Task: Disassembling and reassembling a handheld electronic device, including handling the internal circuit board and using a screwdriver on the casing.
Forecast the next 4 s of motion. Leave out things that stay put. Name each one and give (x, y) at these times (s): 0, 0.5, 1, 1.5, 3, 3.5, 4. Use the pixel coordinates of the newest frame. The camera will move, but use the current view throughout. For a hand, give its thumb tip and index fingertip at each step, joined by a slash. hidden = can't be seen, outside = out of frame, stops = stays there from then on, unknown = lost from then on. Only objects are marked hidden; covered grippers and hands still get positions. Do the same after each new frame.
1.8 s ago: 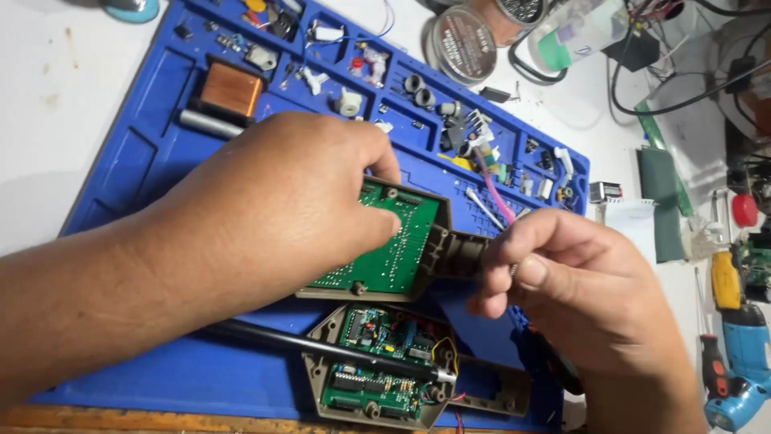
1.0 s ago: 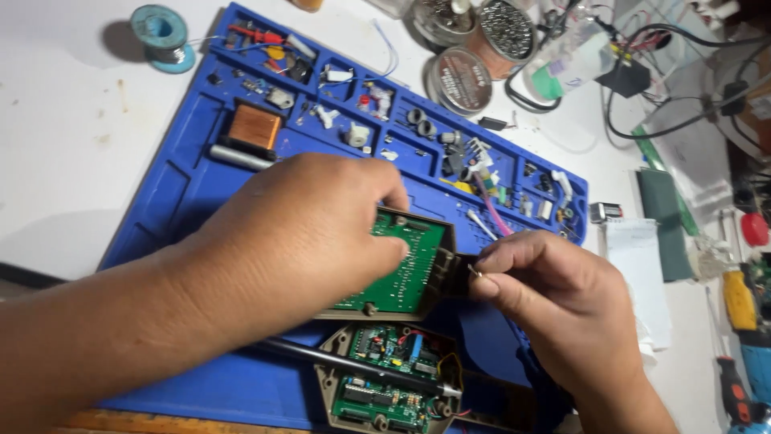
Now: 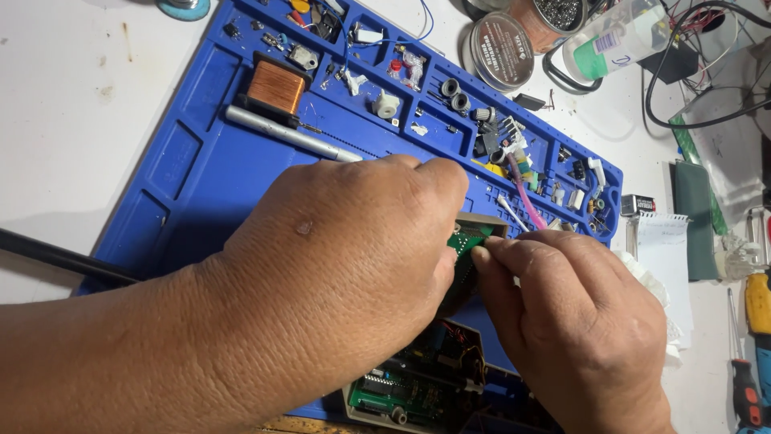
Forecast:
brown casing half with flat green circuit board: (464, 259) (460, 267) (460, 265) (460, 264) (340, 221) (411, 255) (422, 263)
black and orange screwdriver: hidden hidden hidden hidden (570, 369) (655, 387) (599, 292)
small silver screw: (481, 249) (481, 247) hidden hidden hidden hidden (460, 243)
left hand: (438, 247)/(422, 225) (437, 247)/(420, 225) (429, 242)/(426, 218) (436, 245)/(434, 208) (348, 198)/(353, 173) (416, 233)/(410, 205) (419, 243)/(417, 210)
right hand: (483, 249)/(505, 255) (495, 250)/(498, 248) (490, 249)/(495, 252) (484, 244)/(502, 249) (683, 402)/(677, 387) (668, 420)/(662, 378) (695, 314)/(665, 266)

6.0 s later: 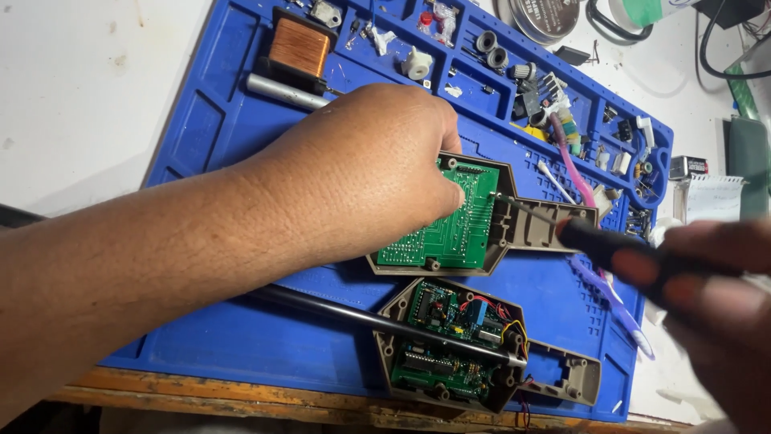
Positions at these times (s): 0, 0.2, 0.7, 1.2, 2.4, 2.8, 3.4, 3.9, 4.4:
black and orange screwdriver: (620, 256) (642, 220) (654, 203) (651, 200) (641, 195) (649, 208) (645, 194) (644, 190) (647, 173)
small silver screw: (498, 195) (498, 195) (499, 191) (493, 182) stops
left hand: (441, 194)/(445, 179) (438, 194)/(441, 184) (455, 197)/(441, 188) (430, 184)/(426, 192) (416, 182)/(403, 177) (420, 186)/(405, 182) (426, 186)/(411, 190) (422, 183)/(407, 185) (439, 186)/(418, 189)
right hand: (671, 312)/(688, 281) (674, 267)/(711, 208) (643, 232)/(722, 99) (635, 219)/(681, 143) (635, 193)/(683, 144) (640, 188)/(681, 156) (622, 215)/(676, 151) (639, 212)/(670, 147) (640, 194)/(685, 134)

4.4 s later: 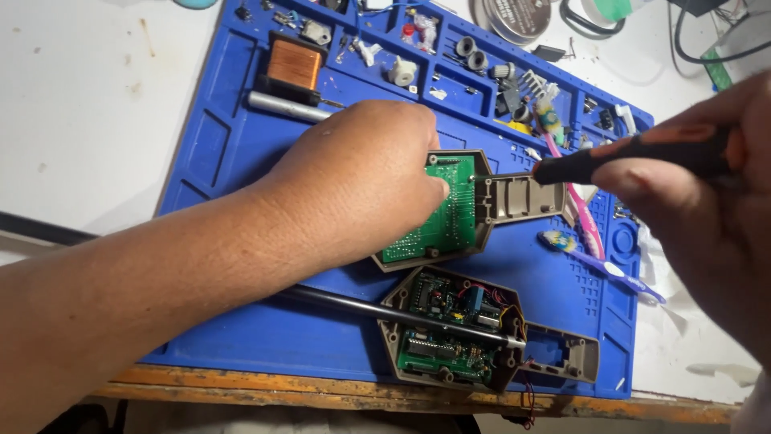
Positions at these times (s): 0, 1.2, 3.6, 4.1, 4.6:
brown casing half with flat green circuit board: (445, 207) (450, 204) (346, 212) (358, 213) (365, 213)
black and orange screwdriver: (620, 157) (626, 170) hidden hidden (757, 266)
small silver screw: (473, 177) (478, 175) (377, 183) (389, 184) (395, 185)
left hand: (426, 183)/(406, 187) (438, 178)/(423, 172) (350, 198)/(340, 161) (360, 200)/(352, 164) (369, 199)/(361, 166)

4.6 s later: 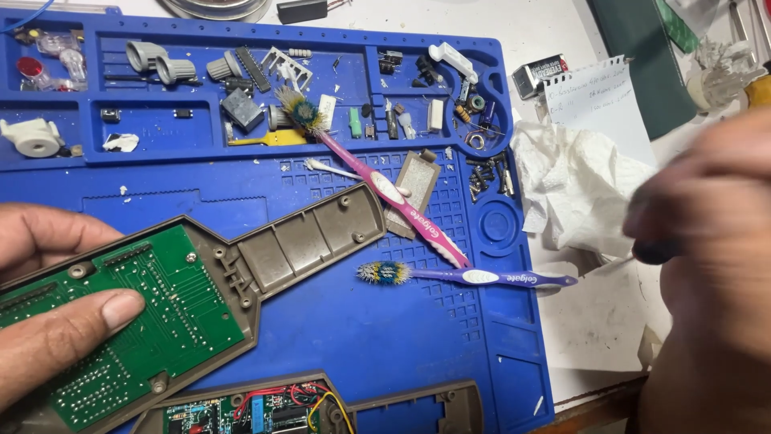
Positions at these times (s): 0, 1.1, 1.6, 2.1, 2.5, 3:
brown casing half with flat green circuit board: (147, 316) (154, 314) (159, 313) (170, 307) (167, 317) (171, 327)
small silver screw: (192, 257) (203, 249) (208, 248) (212, 246) (187, 268) (166, 278)
small silver screw: hidden hidden hidden hidden (403, 270) (248, 315)
left hand: (137, 301)/(127, 255) (149, 289)/(151, 255) (160, 286)/(160, 260) (150, 286)/(146, 259) (112, 305)/(148, 267) (96, 295)/(117, 294)
right hand: (620, 185)/(635, 166) (490, 192)/(483, 176) (487, 188)/(486, 186) (478, 179)/(494, 160) (407, 253)/(415, 238) (264, 321)/(259, 301)

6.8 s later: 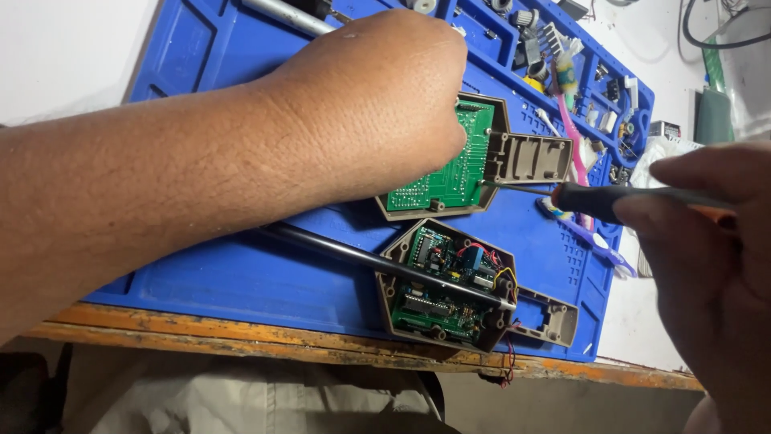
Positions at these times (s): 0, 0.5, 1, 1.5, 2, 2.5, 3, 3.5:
brown casing half with flat green circuit board: (452, 163) (455, 164) (452, 166) (453, 164) (451, 163) (452, 157) (442, 149) (388, 148)
black and orange screwdriver: (614, 203) (629, 204) (601, 202) (632, 208) (628, 201) (630, 206) (546, 248) (550, 241)
small silver screw: (488, 131) (490, 132) (488, 134) (489, 132) (486, 131) (492, 127) (487, 118) (423, 120)
small silver screw: (481, 183) (483, 182) (482, 185) (482, 184) (479, 183) (486, 177) (448, 175) (421, 173)
left hand: (415, 121)/(409, 119) (418, 124)/(409, 121) (413, 125)/(407, 127) (415, 122)/(409, 126) (416, 121)/(411, 122) (430, 120)/(414, 120) (455, 126)/(432, 96) (398, 132)/(394, 105)
right hand: (638, 208)/(672, 157) (633, 226)/(666, 155) (644, 212)/(643, 191) (612, 223)/(666, 130) (614, 243)/(645, 162) (624, 195)/(654, 177) (584, 272)/(591, 247) (643, 191)/(635, 180)

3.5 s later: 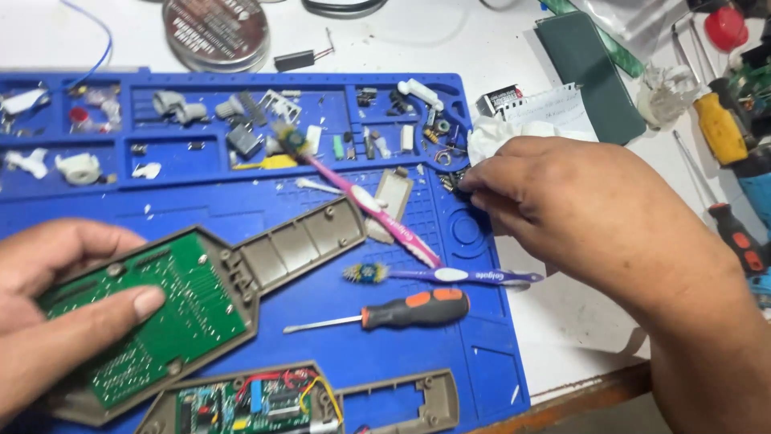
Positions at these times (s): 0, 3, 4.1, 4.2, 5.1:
brown casing half with flat green circuit board: (163, 313) (381, 281) (263, 321) (260, 320) (196, 312)
left hand: (159, 296)/(158, 265) (313, 184)/(306, 190) (234, 297)/(243, 263) (233, 287)/(234, 262) (117, 291)/(155, 287)
right hand: (480, 208)/(475, 194) (181, 347)/(165, 360) (178, 329)/(158, 317) (176, 330)/(153, 325) (256, 264)/(244, 250)

